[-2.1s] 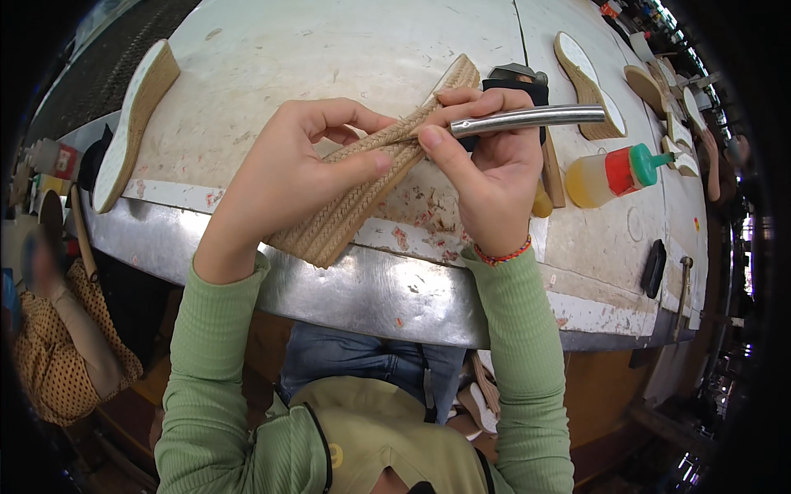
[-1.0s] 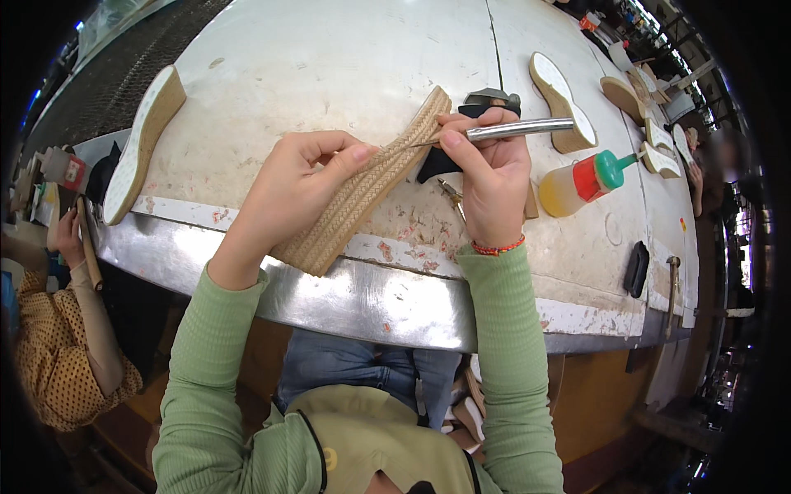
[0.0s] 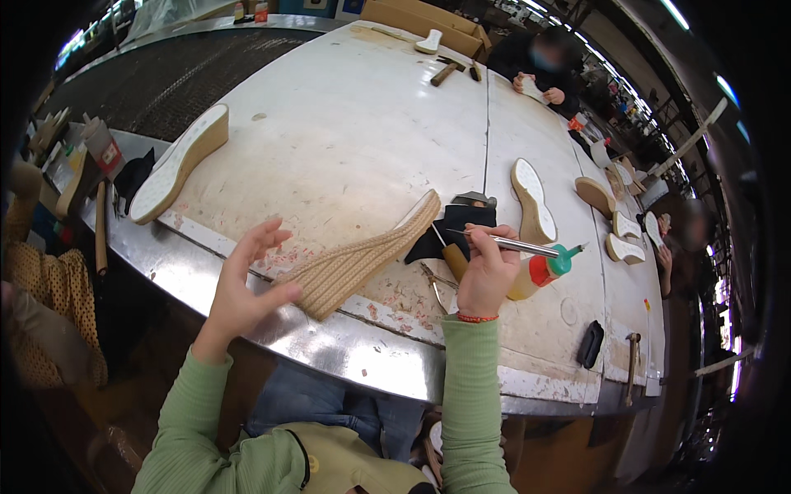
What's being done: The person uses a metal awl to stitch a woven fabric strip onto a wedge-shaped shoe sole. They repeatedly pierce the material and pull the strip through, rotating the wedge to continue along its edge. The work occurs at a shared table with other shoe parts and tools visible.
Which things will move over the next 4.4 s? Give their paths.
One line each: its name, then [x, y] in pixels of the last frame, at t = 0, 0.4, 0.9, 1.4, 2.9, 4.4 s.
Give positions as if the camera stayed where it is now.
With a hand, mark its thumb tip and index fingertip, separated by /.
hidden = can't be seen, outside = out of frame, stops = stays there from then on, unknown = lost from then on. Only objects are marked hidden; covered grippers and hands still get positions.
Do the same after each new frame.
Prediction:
jute-wrapped wedge sole: [358, 262] [360, 259] [339, 187] [508, 337] hidden hidden
steel-handled awl: [509, 243] [489, 237] [457, 228] [385, 181] [387, 236] [380, 262]
wedge sole with white top: [533, 201] [533, 201] [533, 201] [533, 201] [533, 201] [362, 130]
left hand: [301, 288]/[282, 222] [335, 323]/[297, 225] [296, 288]/[237, 171] [437, 398]/[454, 263] [359, 180]/[360, 174] [350, 151]/[350, 145]
right hand: [476, 230]/[493, 227] [451, 228]/[465, 224] [408, 231]/[424, 224] [368, 239]/[378, 224] [370, 251]/[375, 241] [356, 263]/[363, 258]

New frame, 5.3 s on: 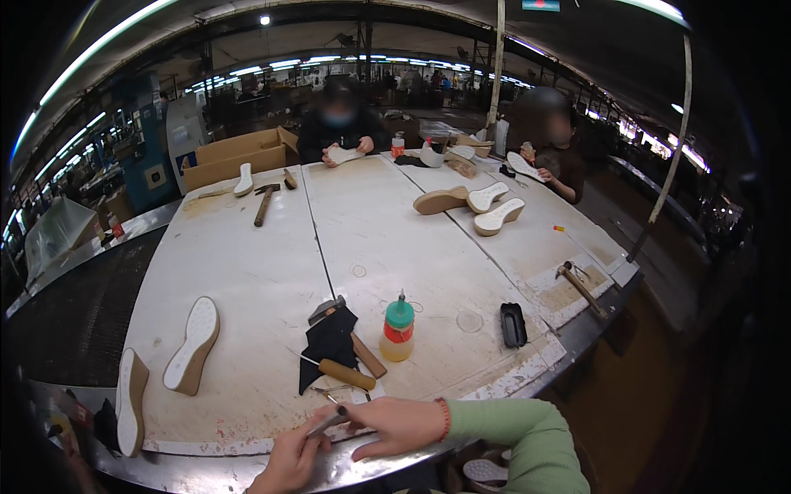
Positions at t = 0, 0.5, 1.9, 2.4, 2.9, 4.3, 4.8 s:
steel-handled awl: [326, 422] [237, 409] hidden hidden hidden hidden [258, 438]
glue bottle with green cap: [397, 330] [411, 304] [574, 296] [559, 285] stops
wedge sole with tan tread: [441, 200] [441, 200] [441, 200] [441, 200] [438, 200] [235, 321] [235, 321]
wedge sole with white top and dark tread: [487, 196] [487, 196] [487, 196] [487, 196] [487, 196] [472, 203] [467, 206]
left hand: [317, 435]/[327, 415] [272, 428]/[277, 423] [263, 440]/[271, 443] [263, 441]/[271, 438] [267, 448]/[274, 445] [261, 439]/[270, 442] [279, 449]/[281, 447]
right hand: [353, 451]/[326, 415] [401, 263]/[404, 257] [555, 303]/[582, 290] [478, 240]/[482, 225] [425, 220]/[426, 217] [460, 231]/[462, 229] [470, 235]/[467, 231]

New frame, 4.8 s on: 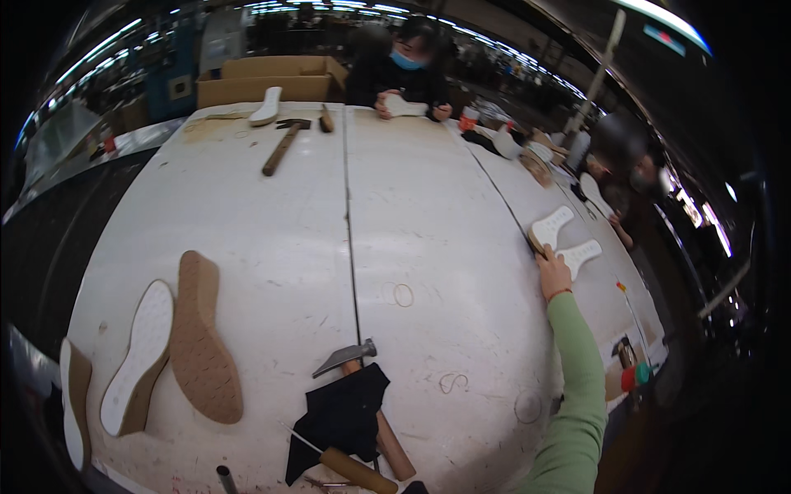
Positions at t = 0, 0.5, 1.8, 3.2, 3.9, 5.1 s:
steel-handled awl: [227, 480] [262, 465] [239, 452] [482, 395] [411, 424] outside
wedge sole with white top and dark tread: [550, 228] [348, 243] [273, 278] stops
jute-wrapped wedge sole with white top: [577, 258] [451, 286] [319, 361] [328, 415] outside outside
wooden-handled cobbler's hammer: [373, 410] [373, 410] [443, 389] [541, 397] stops
black cloth piece: [340, 417] [340, 417] [439, 401] [527, 400] stops
awl with yellow wooden handle: [355, 471] [355, 471] [450, 427] [539, 433] stops
left hand: outside [266, 490]/[273, 485] [252, 485]/[268, 477] [274, 424]/[266, 390] outside/[140, 452] outside/[186, 454]
right hand: [543, 265]/[540, 258] [382, 293]/[353, 290] [440, 423]/[454, 402] [483, 398]/[478, 381] [433, 420]/[437, 377] outside/[308, 492]

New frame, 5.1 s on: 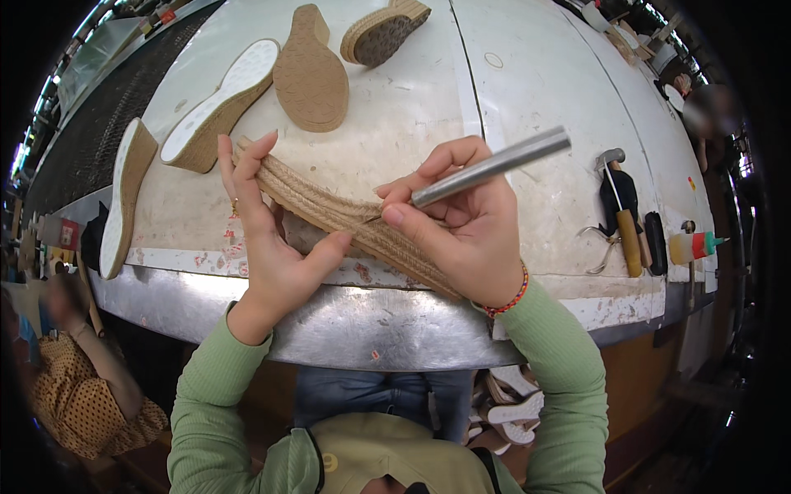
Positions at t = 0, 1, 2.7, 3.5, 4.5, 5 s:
steel-handled awl: [480, 172] [462, 161] [511, 193] [508, 176] [540, 186] [532, 245]
jute-wrapped wedge sole with white top: [349, 222] [348, 223] [378, 235] stops
left hand: [343, 232]/[267, 131] [340, 221]/[269, 137] [379, 214]/[373, 210] [383, 210]/[372, 209] [383, 210]/[369, 211] [392, 234]/[397, 206]
right hand: [395, 210]/[423, 168] [381, 211]/[412, 167] [420, 214]/[448, 191] [424, 204]/[450, 180] [444, 202]/[472, 185] [438, 232]/[471, 222]

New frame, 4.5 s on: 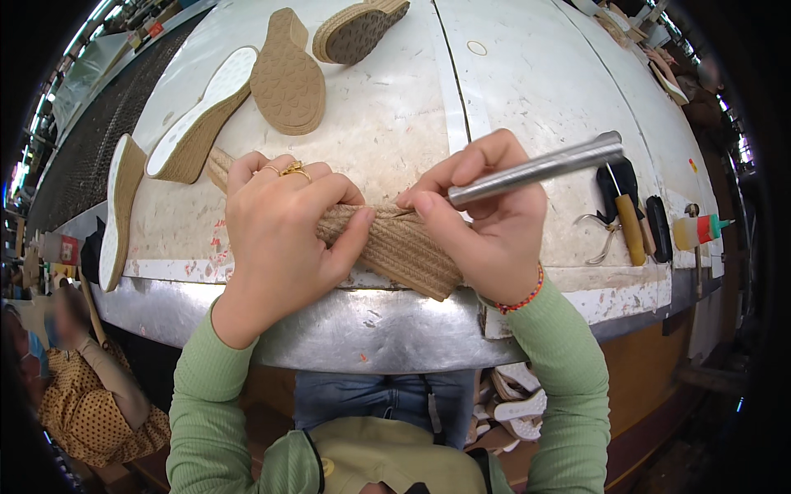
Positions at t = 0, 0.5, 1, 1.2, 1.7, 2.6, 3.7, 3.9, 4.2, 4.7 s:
steel-handled awl: [522, 174] [517, 239] [520, 222] [514, 208] [512, 178] [500, 161] [503, 167] [507, 173] [511, 173] [522, 249]
left hand: [359, 210]/[344, 212] [370, 234]/[372, 205] [376, 235]/[378, 203] [377, 232]/[369, 207] unknown
right hand: [418, 198]/[447, 177] [417, 230]/[449, 217] [419, 224]/[446, 211] [419, 213]/[445, 197] [421, 206]/[444, 179] [427, 193]/[454, 165] [424, 196]/[458, 171] [424, 200]/[458, 173] [430, 199]/[465, 171] [434, 239]/[460, 237]

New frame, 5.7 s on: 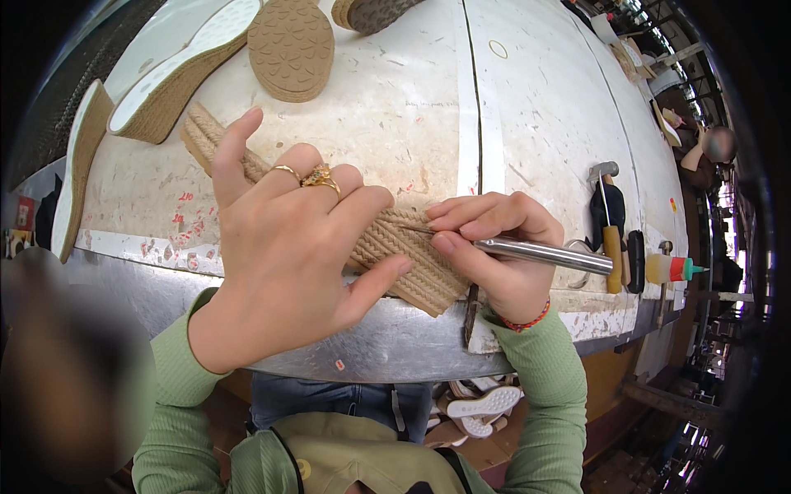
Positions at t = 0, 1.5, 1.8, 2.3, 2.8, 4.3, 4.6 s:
steel-handled awl: [531, 252] [555, 248] [539, 264] [538, 266] [543, 255] [565, 212] [565, 212]
jute-wrapped wedge sole with white top: [358, 232] [363, 233] [360, 232] [360, 231] [361, 229] [376, 232] [366, 226]
small metal nippers: [583, 262] [583, 262] [583, 262] [583, 262] [583, 262] [579, 258] [578, 287]
left hand: [397, 257]/[377, 205] [383, 260]/[389, 194] [368, 251]/[388, 211] [372, 248]/[392, 202] [373, 246]/[393, 201] [383, 233]/[388, 202] [379, 228]/[387, 201]
right hand: [439, 244]/[471, 236] [457, 229]/[487, 225] [439, 243]/[469, 239] [437, 244]/[473, 240] [443, 238]/[477, 231] [562, 250]/[584, 239] [553, 294]/[564, 293]

